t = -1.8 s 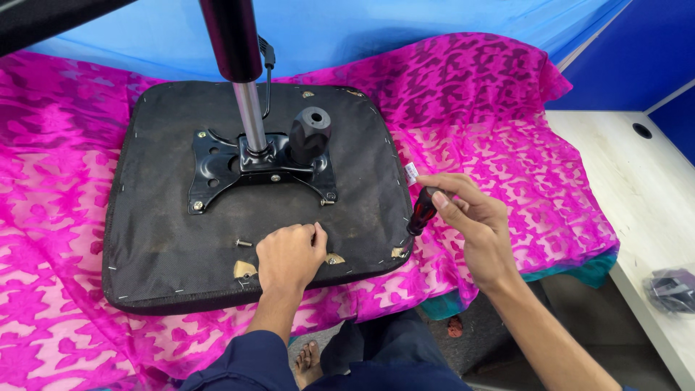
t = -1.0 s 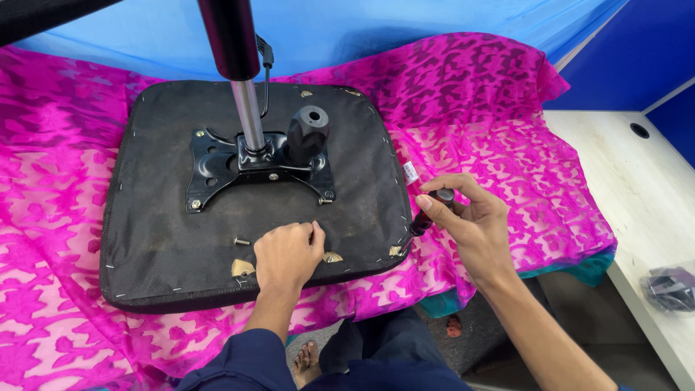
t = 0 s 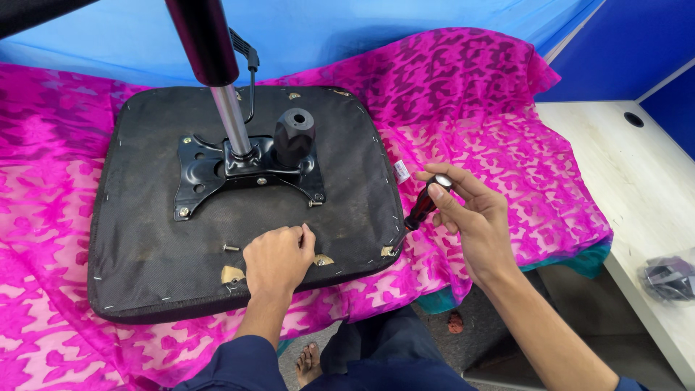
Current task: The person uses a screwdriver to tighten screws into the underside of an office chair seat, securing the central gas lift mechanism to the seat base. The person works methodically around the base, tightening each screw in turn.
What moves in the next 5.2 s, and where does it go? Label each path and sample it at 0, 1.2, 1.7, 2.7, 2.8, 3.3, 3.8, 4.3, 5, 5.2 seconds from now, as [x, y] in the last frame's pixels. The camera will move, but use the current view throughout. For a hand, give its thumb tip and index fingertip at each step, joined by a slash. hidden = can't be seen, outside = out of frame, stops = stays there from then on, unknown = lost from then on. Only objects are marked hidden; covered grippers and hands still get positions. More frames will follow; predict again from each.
red and black screwdriver: [420, 212] [423, 227] [436, 216] [419, 223] [420, 222] [420, 218] [423, 226] stops
right hand: [434, 191]/[429, 170] [435, 187]/[443, 218] [470, 165]/[453, 191] [410, 183]/[421, 198] [408, 174]/[429, 188] [407, 172]/[438, 189] [419, 199]/[436, 209] [424, 214]/[438, 203] [412, 202]/[422, 211] [418, 206]/[433, 189]

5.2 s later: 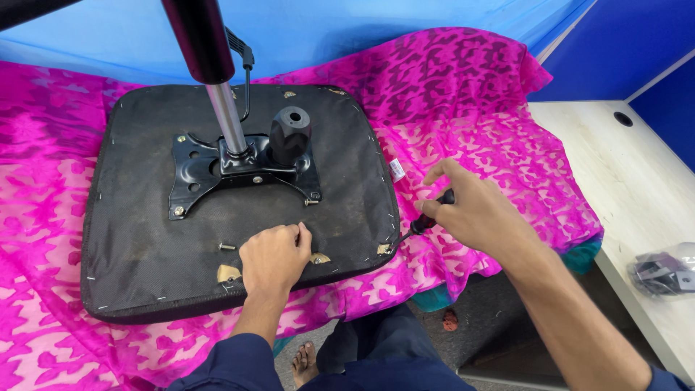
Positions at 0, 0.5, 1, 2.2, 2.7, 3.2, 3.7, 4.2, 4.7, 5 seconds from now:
red and black screwdriver: [426, 220] [431, 224] [428, 215] [420, 207] [428, 210] [427, 209] [424, 209] stops
right hand: [419, 203]/[434, 187] [425, 203]/[443, 204] [418, 214]/[434, 196] [411, 191]/[423, 200] [426, 184]/[434, 189] [436, 185]/[441, 169] [445, 189]/[441, 170] [439, 187]/[440, 170] [451, 189]/[448, 172] [439, 189]/[443, 182]

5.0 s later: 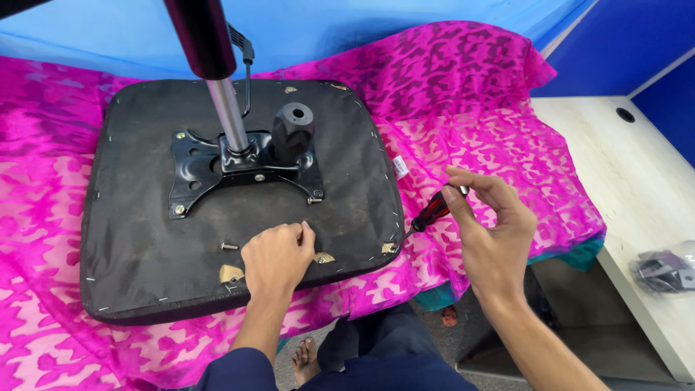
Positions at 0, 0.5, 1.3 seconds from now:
right hand: [446, 190]/[451, 182] [429, 197]/[435, 176] [438, 198]/[445, 181]

